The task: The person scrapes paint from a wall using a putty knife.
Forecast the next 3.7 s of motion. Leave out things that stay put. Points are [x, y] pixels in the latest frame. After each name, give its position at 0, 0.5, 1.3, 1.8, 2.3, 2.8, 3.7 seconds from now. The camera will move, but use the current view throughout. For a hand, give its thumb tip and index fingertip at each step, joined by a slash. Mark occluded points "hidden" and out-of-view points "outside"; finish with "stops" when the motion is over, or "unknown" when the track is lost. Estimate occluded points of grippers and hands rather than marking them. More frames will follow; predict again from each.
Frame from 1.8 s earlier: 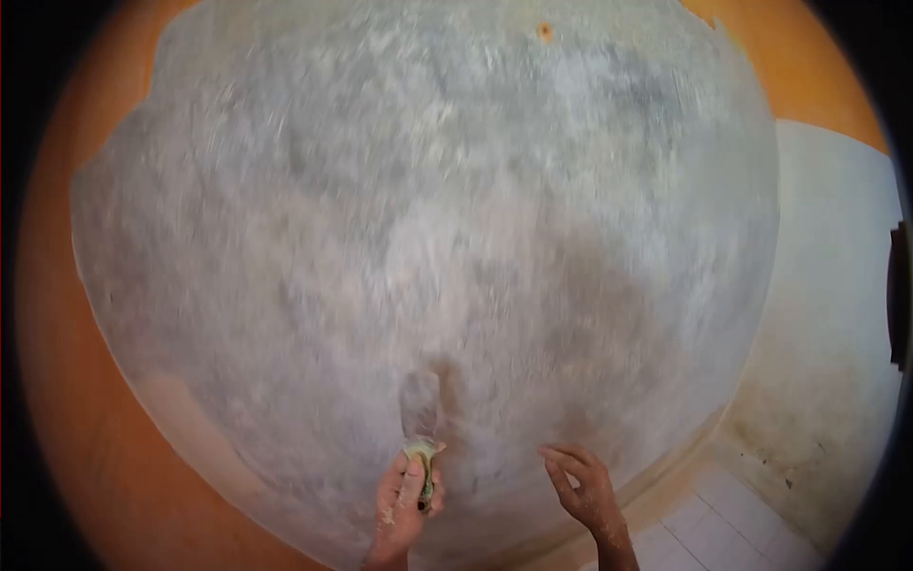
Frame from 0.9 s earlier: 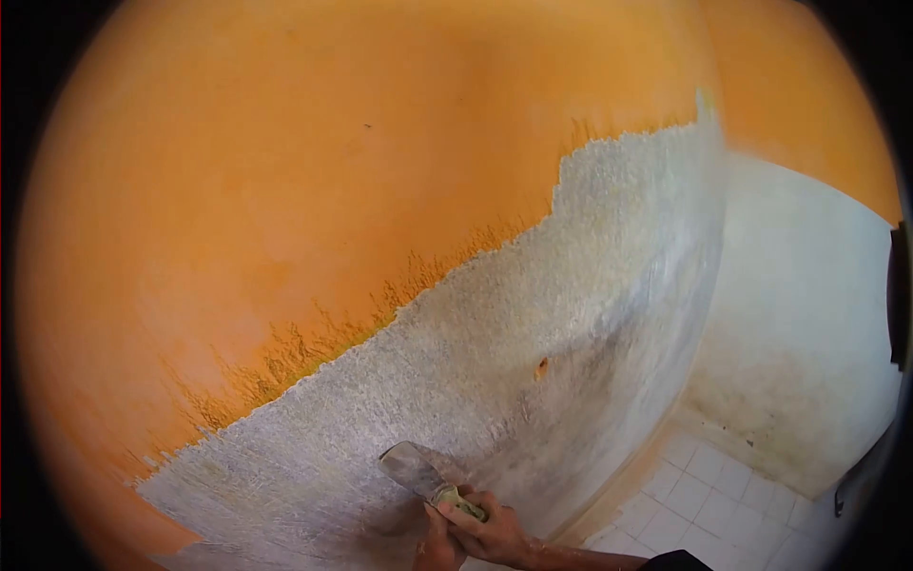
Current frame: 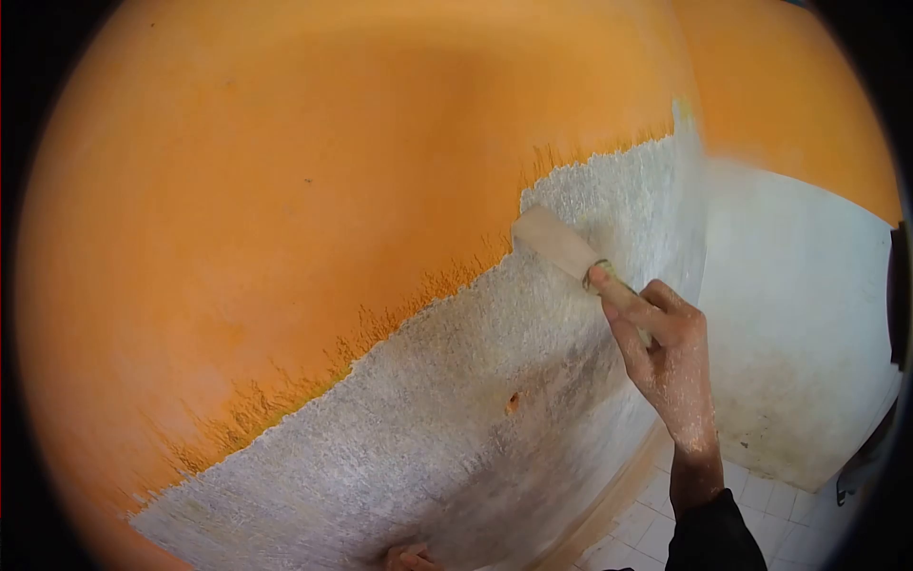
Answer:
putty knife with green handle: [588, 270] [573, 254] [584, 246] [576, 261] [587, 276] [572, 283] [554, 244]
left hand: [391, 558]/[401, 546] [411, 556]/[422, 547] [408, 552]/[422, 549] [408, 550]/[424, 547] [411, 555]/[421, 549] stops
right hand: [617, 309]/[603, 266] [600, 298]/[586, 250] [604, 304]/[591, 255] [599, 305]/[582, 254] [609, 318]/[592, 275] [607, 332]/[592, 281] [585, 302]/[568, 257]

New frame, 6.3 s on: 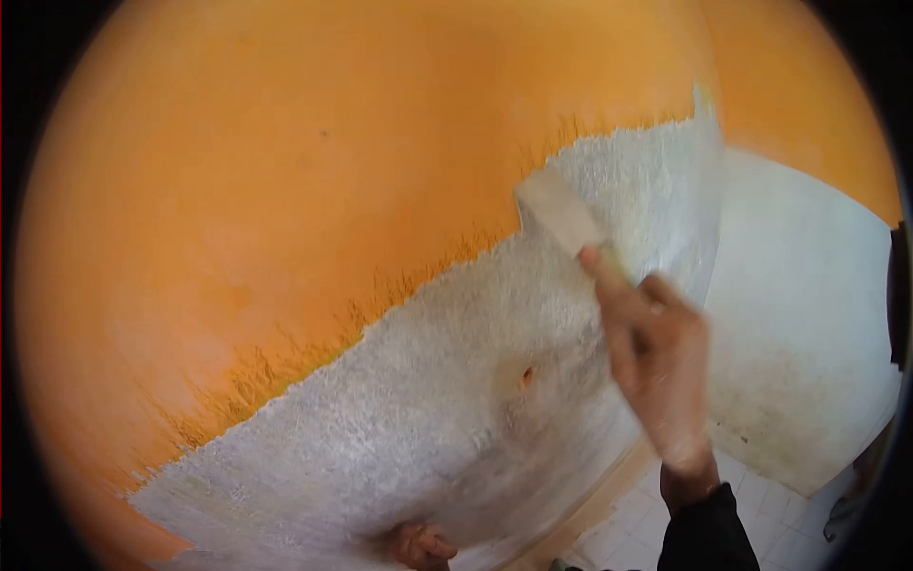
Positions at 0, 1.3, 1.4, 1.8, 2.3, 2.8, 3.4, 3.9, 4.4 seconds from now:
putty knife with green handle: [588, 247] [590, 229] [580, 282] [590, 283] [588, 281] [578, 301] [581, 266] [578, 292] [578, 289]
right hand: [613, 308]/[600, 249] [610, 302]/[595, 243] [604, 320]/[590, 265] [614, 340]/[602, 287] [610, 340]/[597, 283] [606, 338]/[591, 285] [609, 326]/[595, 271] [600, 315]/[585, 277] [599, 318]/[584, 276]

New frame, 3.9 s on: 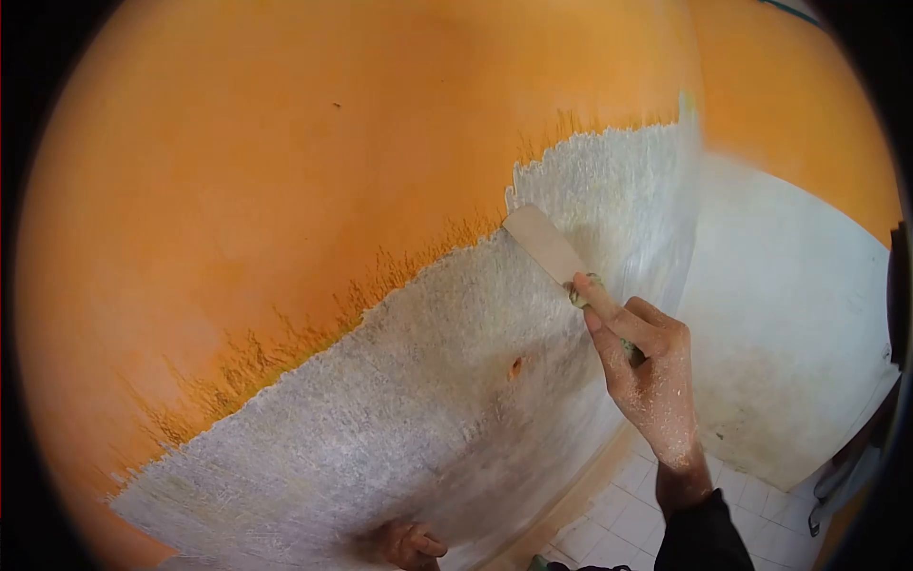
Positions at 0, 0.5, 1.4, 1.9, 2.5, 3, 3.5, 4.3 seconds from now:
putty knife with green handle: [576, 280] [576, 277] [576, 262] [577, 237] [594, 233] [573, 292] [573, 280] [565, 291]
right hand: [598, 303]/[584, 266] [597, 305]/[583, 265] [600, 299]/[586, 250] [601, 287]/[593, 247] [618, 273]/[607, 239] [585, 346]/[576, 294] [592, 334]/[581, 281] [588, 320]/[576, 278]

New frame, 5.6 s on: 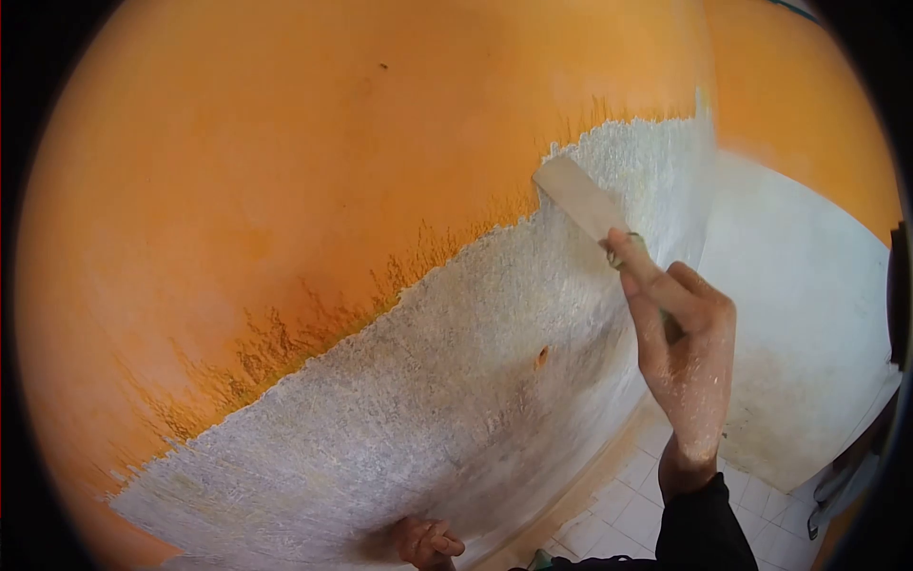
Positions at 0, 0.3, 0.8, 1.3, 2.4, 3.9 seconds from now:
putty knife with green handle: [613, 238] [603, 268] [596, 288] [584, 282] [543, 333] [604, 240]
left hand: [426, 537]/[431, 532] [425, 536]/[431, 530] [434, 538]/[441, 529] [437, 536]/[442, 525] [550, 364]/[572, 370] [578, 279]/[634, 292]
right hand: [621, 304]/[607, 255] [629, 315]/[619, 257] [619, 327]/[607, 276] [608, 309]/[595, 266] [590, 365]/[591, 323] [535, 400]/[560, 344]

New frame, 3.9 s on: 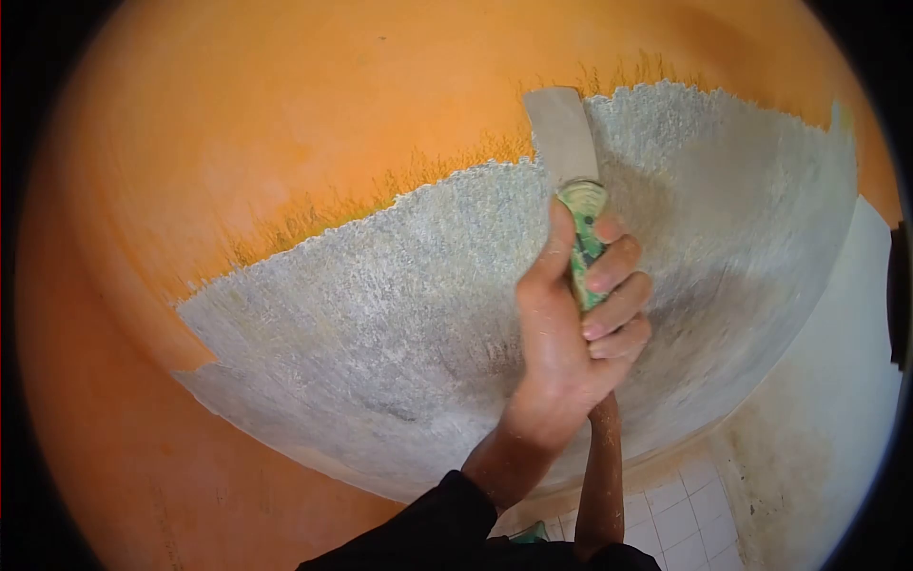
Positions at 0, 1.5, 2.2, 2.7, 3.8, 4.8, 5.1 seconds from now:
putty knife with green handle: [578, 190] [579, 208] [562, 250] [564, 208] [562, 211] [550, 229] [555, 227]
left hand: [547, 224]/[594, 254] [540, 237]/[584, 264] [533, 269]/[561, 298] [530, 241]/[565, 269] [524, 228]/[560, 262] [529, 241]/[559, 273] [528, 241]/[560, 272]
right hand: [556, 352]/[603, 309] [528, 377]/[574, 345] [530, 381]/[577, 347] [532, 383]/[576, 345] stops

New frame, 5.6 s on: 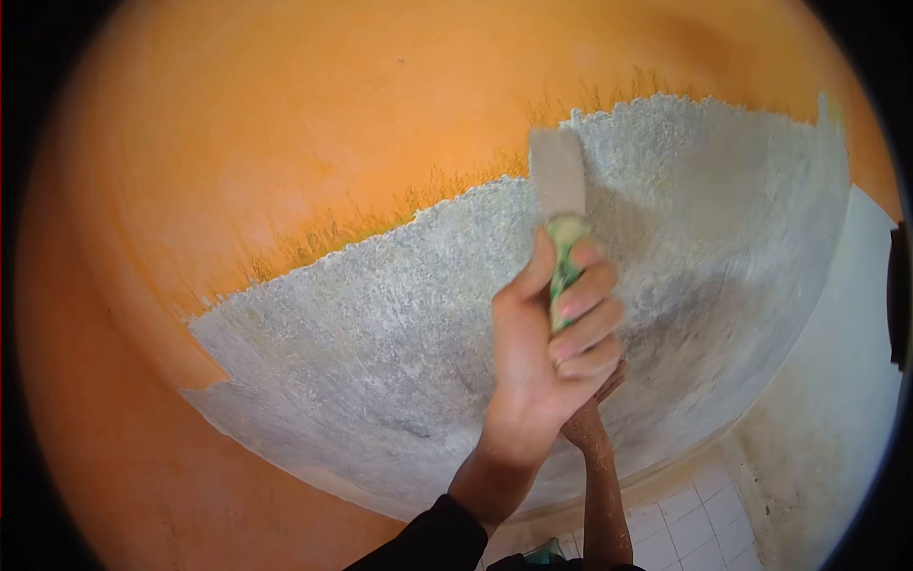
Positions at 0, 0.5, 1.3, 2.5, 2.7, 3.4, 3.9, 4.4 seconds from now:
putty knife with green handle: [565, 220] [567, 271] [560, 280] [547, 251] [549, 217] [552, 247] [550, 238] [581, 236]
left hand: [539, 231]/[578, 258] [541, 281]/[578, 308] [540, 288]/[572, 311] [524, 265]/[562, 285] [521, 244]/[562, 262] [530, 259]/[565, 283] [528, 234]/[565, 261] [562, 222]/[597, 249]

